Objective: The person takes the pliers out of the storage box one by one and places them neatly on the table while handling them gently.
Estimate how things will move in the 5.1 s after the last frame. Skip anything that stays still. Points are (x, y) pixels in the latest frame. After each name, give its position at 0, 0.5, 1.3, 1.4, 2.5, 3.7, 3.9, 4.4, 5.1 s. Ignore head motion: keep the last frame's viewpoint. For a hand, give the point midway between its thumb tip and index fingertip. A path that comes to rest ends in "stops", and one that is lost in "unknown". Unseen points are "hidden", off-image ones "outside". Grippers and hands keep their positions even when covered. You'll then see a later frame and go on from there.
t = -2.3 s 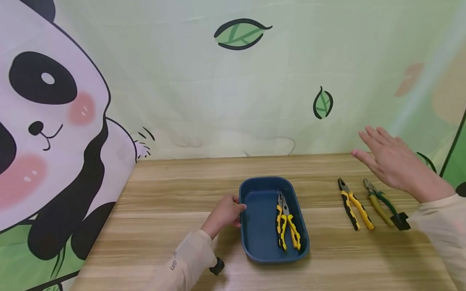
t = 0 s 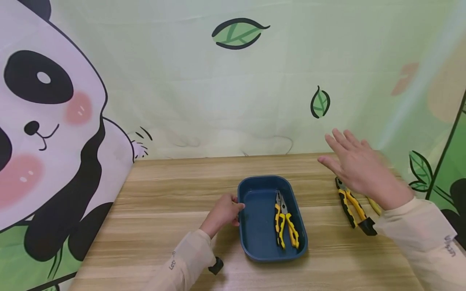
right hand: (313, 147) (303, 155) (285, 166) (282, 168) (273, 180) (267, 202) (267, 204) (271, 211) (273, 224)

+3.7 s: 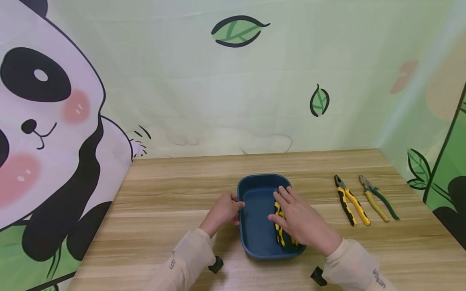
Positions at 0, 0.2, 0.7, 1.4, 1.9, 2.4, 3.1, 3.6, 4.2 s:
right hand: (266, 200) (266, 202) (271, 210) (272, 223) stops

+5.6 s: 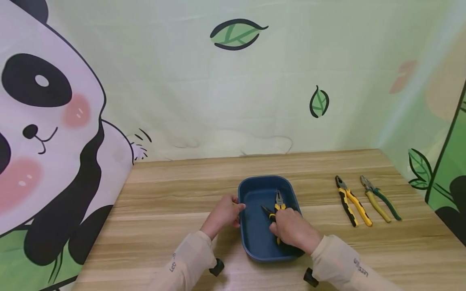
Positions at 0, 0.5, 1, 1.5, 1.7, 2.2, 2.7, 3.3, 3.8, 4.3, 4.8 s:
yellow and black needle-nose pliers: (280, 221) (279, 221) (278, 216) (278, 213) (277, 211) (277, 205) (277, 199) (277, 190) (277, 182) (276, 177) (275, 175)
right hand: (271, 222) (270, 220) (271, 217) (270, 214) (269, 211) (269, 205) (268, 199) (269, 192) (270, 186) (269, 181) (266, 180)

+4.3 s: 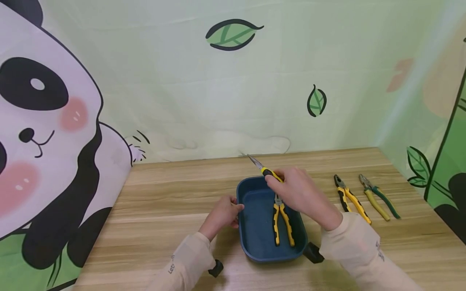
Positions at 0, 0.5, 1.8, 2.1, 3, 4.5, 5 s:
yellow and black needle-nose pliers: (273, 177) (273, 175) (272, 187) (270, 190) (276, 188) (299, 182) (305, 182)
right hand: (266, 181) (264, 180) (264, 181) (263, 184) (269, 184) (290, 179) (295, 179)

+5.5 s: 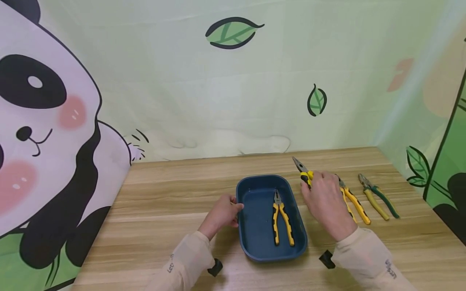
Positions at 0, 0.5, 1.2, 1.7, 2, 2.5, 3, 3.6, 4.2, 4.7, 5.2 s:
yellow and black needle-nose pliers: (312, 181) (317, 181) (326, 182) (334, 182) (336, 180) (339, 177) (344, 176) (341, 180) (338, 185) (336, 188) (334, 191)
right hand: (300, 179) (306, 180) (315, 181) (321, 182) (323, 181) (327, 178) (331, 175) (329, 180) (325, 185) (324, 186) (322, 189)

